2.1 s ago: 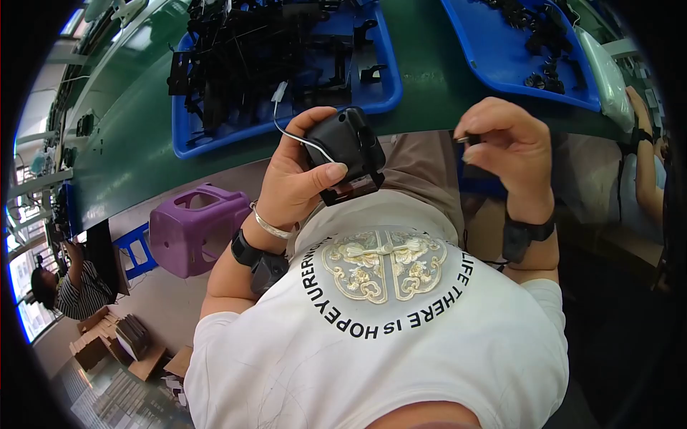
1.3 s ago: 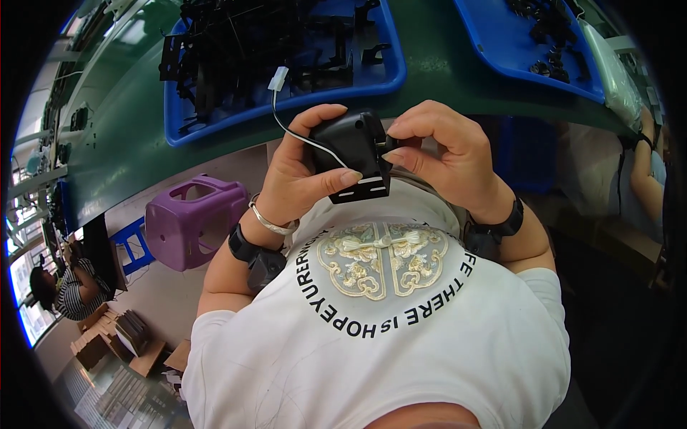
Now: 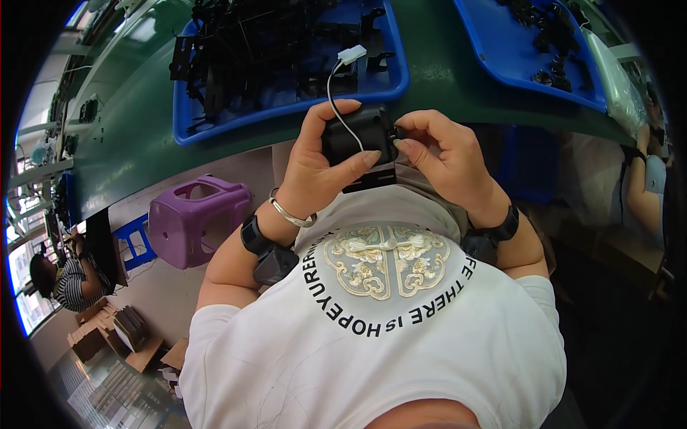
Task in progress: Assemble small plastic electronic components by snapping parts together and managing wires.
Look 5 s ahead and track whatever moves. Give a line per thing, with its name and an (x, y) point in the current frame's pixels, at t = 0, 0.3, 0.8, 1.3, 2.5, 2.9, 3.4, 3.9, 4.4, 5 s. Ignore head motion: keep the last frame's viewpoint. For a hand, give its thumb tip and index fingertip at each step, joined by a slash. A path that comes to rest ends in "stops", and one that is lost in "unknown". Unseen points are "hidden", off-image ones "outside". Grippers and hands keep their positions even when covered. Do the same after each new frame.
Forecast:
black plastic housing with white wire: (357, 136) (357, 137) (356, 137) (356, 137) (369, 151) (362, 140) (349, 134) stops
black U-shaped mounting bracket: (370, 180) (369, 182) (369, 181) (368, 182) (396, 183) (393, 162) (385, 152) (377, 146) (378, 146) (382, 156)
small black knob screw: (399, 134) (398, 139) (396, 135) (396, 136) (401, 145) (385, 132) (365, 116) (355, 114) stops
left hand: (373, 157)/(353, 106) (375, 161)/(353, 107) (374, 161)/(353, 109) (373, 161)/(352, 109) (384, 178)/(369, 136) (381, 159)/(359, 122) (368, 149)/(343, 119) (364, 149)/(335, 124) (365, 147)/(336, 124) (369, 151)/(340, 126)
right hand: (401, 137)/(402, 126) (407, 138)/(402, 132) (399, 138)/(399, 132) (399, 141)/(401, 138) (399, 157)/(396, 129) (392, 186)/(392, 120) (402, 178)/(387, 108) (410, 198)/(373, 134) (388, 173)/(374, 121) (404, 193)/(369, 137)

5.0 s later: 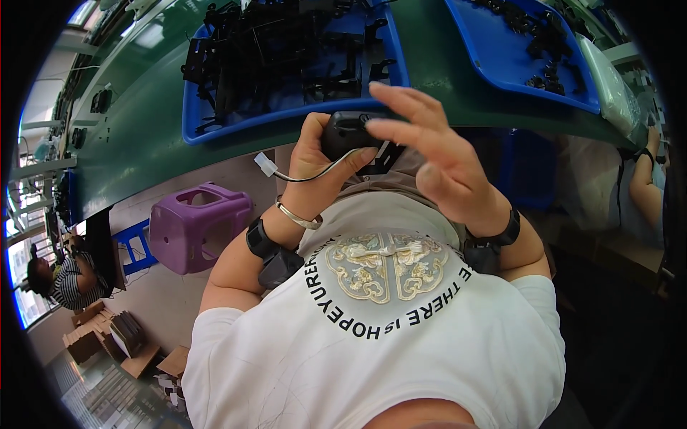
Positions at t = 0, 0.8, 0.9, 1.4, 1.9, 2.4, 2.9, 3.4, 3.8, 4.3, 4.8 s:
black plastic housing with white wire: (350, 134) (368, 157) (369, 155) (386, 157) (382, 157) (364, 174) (328, 168) (339, 164) (349, 140) (348, 143) (352, 146)
black U-shaped mounting bracket: (384, 158) (392, 190) (390, 191) (406, 188) (391, 198) (386, 212) (352, 167) (360, 147) (339, 100) (340, 112) (349, 119)
small black knob screw: hidden hidden hidden hidden hidden hidden hidden (498, 64) (392, 160) (388, 149) (392, 146)
left hand: (372, 152)/(346, 129) (381, 175)/(363, 134) (383, 177)/(364, 131) (391, 202)/(380, 125) (370, 181)/(373, 128) (355, 205)/(368, 148) (318, 152)/(327, 131) (322, 150)/(332, 130) (325, 131)/(348, 120) (347, 153)/(349, 132) (365, 168)/(350, 129)
right hand: (407, 185)/(373, 137) (396, 149)/(378, 119) (394, 151)/(379, 121) (410, 136)/(398, 116) (401, 149)/(388, 124) (513, 62)/(517, 54) (511, 75)/(513, 70) (497, 78)/(491, 61) (398, 170)/(396, 149) (390, 160)/(397, 143) (389, 153)/(398, 148)

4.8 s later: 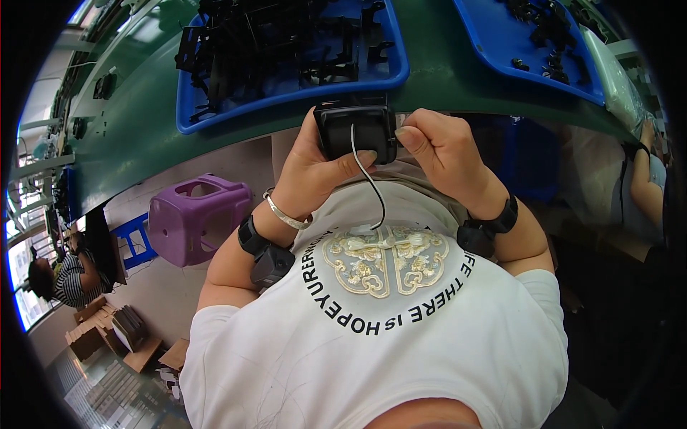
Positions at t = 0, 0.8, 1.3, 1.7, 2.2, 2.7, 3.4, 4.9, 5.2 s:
black plastic housing with white wire: (355, 132) (356, 129) (353, 128) (354, 127) (356, 131) (361, 136) (358, 131) (340, 115) (337, 115)
black U-shaped mounting bracket: (352, 103) (350, 100) (345, 100) (346, 101) (348, 105) (347, 111) (331, 118) (307, 112) (301, 116)
small black knob screw: (398, 132) (400, 129) (396, 131) (397, 126) (399, 131) (405, 127) (390, 112) (365, 93) hidden
left hand: (369, 155)/(353, 114) (371, 149)/(355, 113) (367, 147)/(349, 114) (371, 150)/(353, 113) (371, 155)/(355, 117) (372, 157)/(360, 115) (371, 159)/(347, 116) (355, 134)/(323, 105) (352, 134)/(320, 106)
right hand: (395, 138)/(404, 134) (404, 134)/(403, 121) (398, 143)/(401, 122) (398, 148)/(405, 119) (393, 154)/(405, 123) (394, 150)/(414, 144) (398, 131)/(396, 112) (420, 176)/(372, 129) (411, 170)/(372, 120)

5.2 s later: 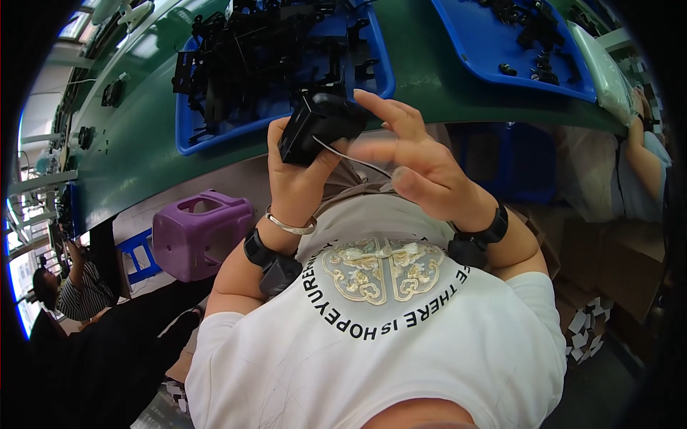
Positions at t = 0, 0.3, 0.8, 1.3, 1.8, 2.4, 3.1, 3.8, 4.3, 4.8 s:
black plastic housing with white wire: (328, 127) (326, 128) (366, 149) (370, 165) (367, 167) (364, 163) (357, 153) (363, 165) (376, 183) (374, 136)
black U-shaped mounting bracket: (295, 129) (292, 128) (333, 122) (334, 188) (335, 198) (340, 199) (336, 184) (338, 199) (355, 150) (368, 100)
small black knob screw: hidden hidden hidden hidden (372, 137) (373, 135) (357, 125) (367, 138) hidden hidden
left hand: (344, 144)/(313, 119) (344, 146)/(315, 119) (363, 185)/(335, 118) (361, 201)/(362, 136) (357, 193)/(361, 148) (359, 186)/(363, 148) (354, 176)/(356, 136) (361, 193)/(357, 145) (357, 204)/(356, 117) (337, 130)/(349, 111)
right hand: (398, 174)/(361, 130) (394, 197)/(358, 137) (393, 139)/(376, 119) (389, 153)/(369, 130) (390, 159)/(373, 128) (388, 204)/(375, 142) (391, 176)/(375, 113) (422, 154)/(383, 121) (396, 149)/(371, 143) (407, 131)/(392, 98)

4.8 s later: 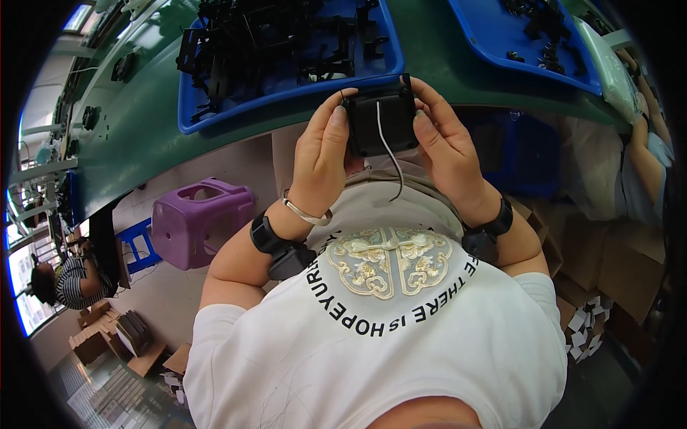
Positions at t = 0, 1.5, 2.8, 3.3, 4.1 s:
black plastic housing with white wire: (381, 121) outside outside stops
black U-shaped mounting bracket: (377, 83) outside outside stops
left hand: (342, 114)/(355, 96) outside (182, 13)/(191, 14) outside outside
right hand: (416, 117)/(401, 84) (452, 88)/(445, 85) outside outside outside

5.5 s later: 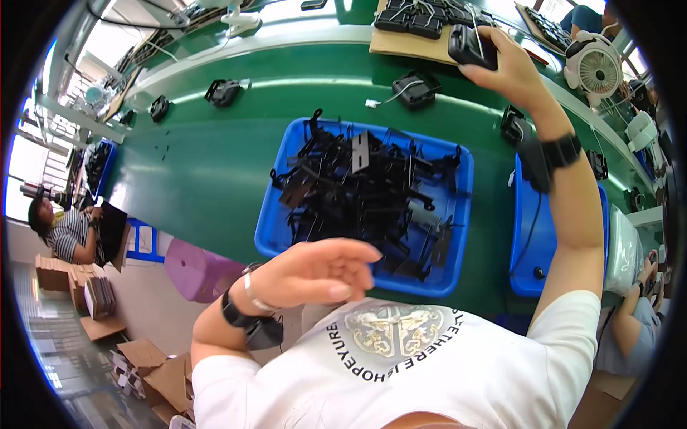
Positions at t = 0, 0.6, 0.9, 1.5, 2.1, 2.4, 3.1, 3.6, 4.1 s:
black plastic housing with white wire: (472, 48) (385, 330) (382, 333) (376, 328) (380, 320) (373, 290) (380, 284) (386, 278) (399, 287)
black U-shaped mounting bracket: (447, 167) (447, 167) (447, 167) (450, 147) (494, 183) (450, 288) (410, 280) (394, 272) (371, 282)
left hand: (346, 294)/(375, 249) (381, 315)/(397, 285) (366, 306)/(390, 281) (364, 306)/(382, 277) (363, 290)/(383, 267) (363, 260)/(369, 232) (379, 268)/(375, 229) (382, 271)/(368, 222) (363, 267)/(363, 231)
right hand: (470, 73)/(476, 36) (404, 320)/(397, 289) (473, 155)/(477, 139) (471, 143)/(458, 138) (498, 195)/(502, 198) (458, 265)/(449, 280) (409, 284)/(405, 269) (389, 287)/(393, 269) (516, 227)/(522, 222)

